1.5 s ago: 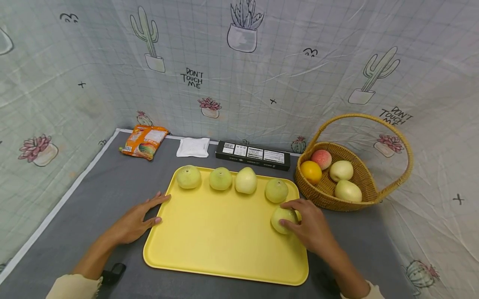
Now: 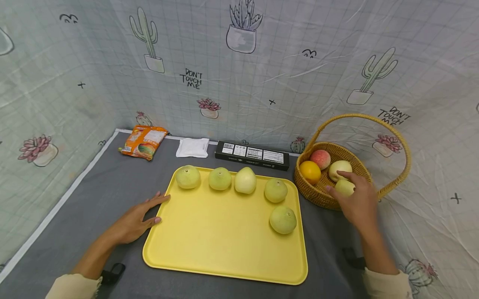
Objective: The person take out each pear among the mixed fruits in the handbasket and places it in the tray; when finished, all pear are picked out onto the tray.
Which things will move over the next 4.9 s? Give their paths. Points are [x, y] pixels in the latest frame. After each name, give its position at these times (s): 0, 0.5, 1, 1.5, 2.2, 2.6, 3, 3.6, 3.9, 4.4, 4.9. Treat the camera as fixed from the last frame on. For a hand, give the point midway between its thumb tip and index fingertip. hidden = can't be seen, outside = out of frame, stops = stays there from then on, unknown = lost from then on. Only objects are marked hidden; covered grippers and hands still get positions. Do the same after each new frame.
large pale green pear: [346, 190] [346, 190] [345, 190] [343, 189] [341, 184] [334, 176] [320, 176] [290, 188] [276, 196] [259, 206] [253, 211]
right hand: [332, 180] [345, 181] [341, 184] [340, 185] [341, 178] [334, 172] [321, 172] [289, 186] [272, 195] [254, 205] [247, 209]

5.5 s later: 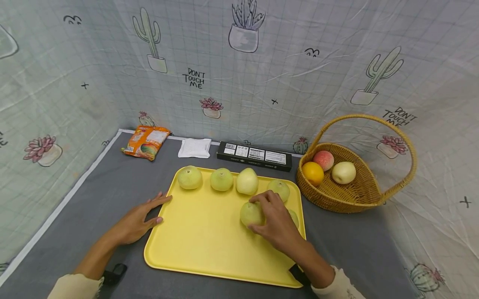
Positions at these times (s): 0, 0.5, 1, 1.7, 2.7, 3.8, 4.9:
right hand: [247, 216] [251, 213] [262, 197] [306, 172] [340, 159] [343, 164] [339, 162]

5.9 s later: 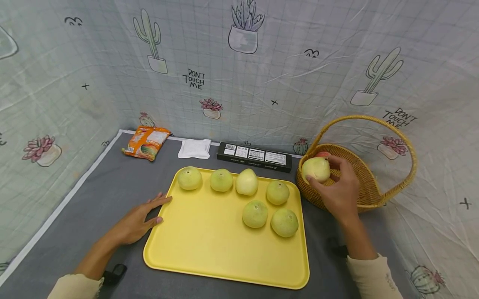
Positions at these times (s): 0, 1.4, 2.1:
pale yellow-green pear: [316, 170] [235, 204] [222, 216]
right hand: [317, 167] [231, 205] [217, 216]

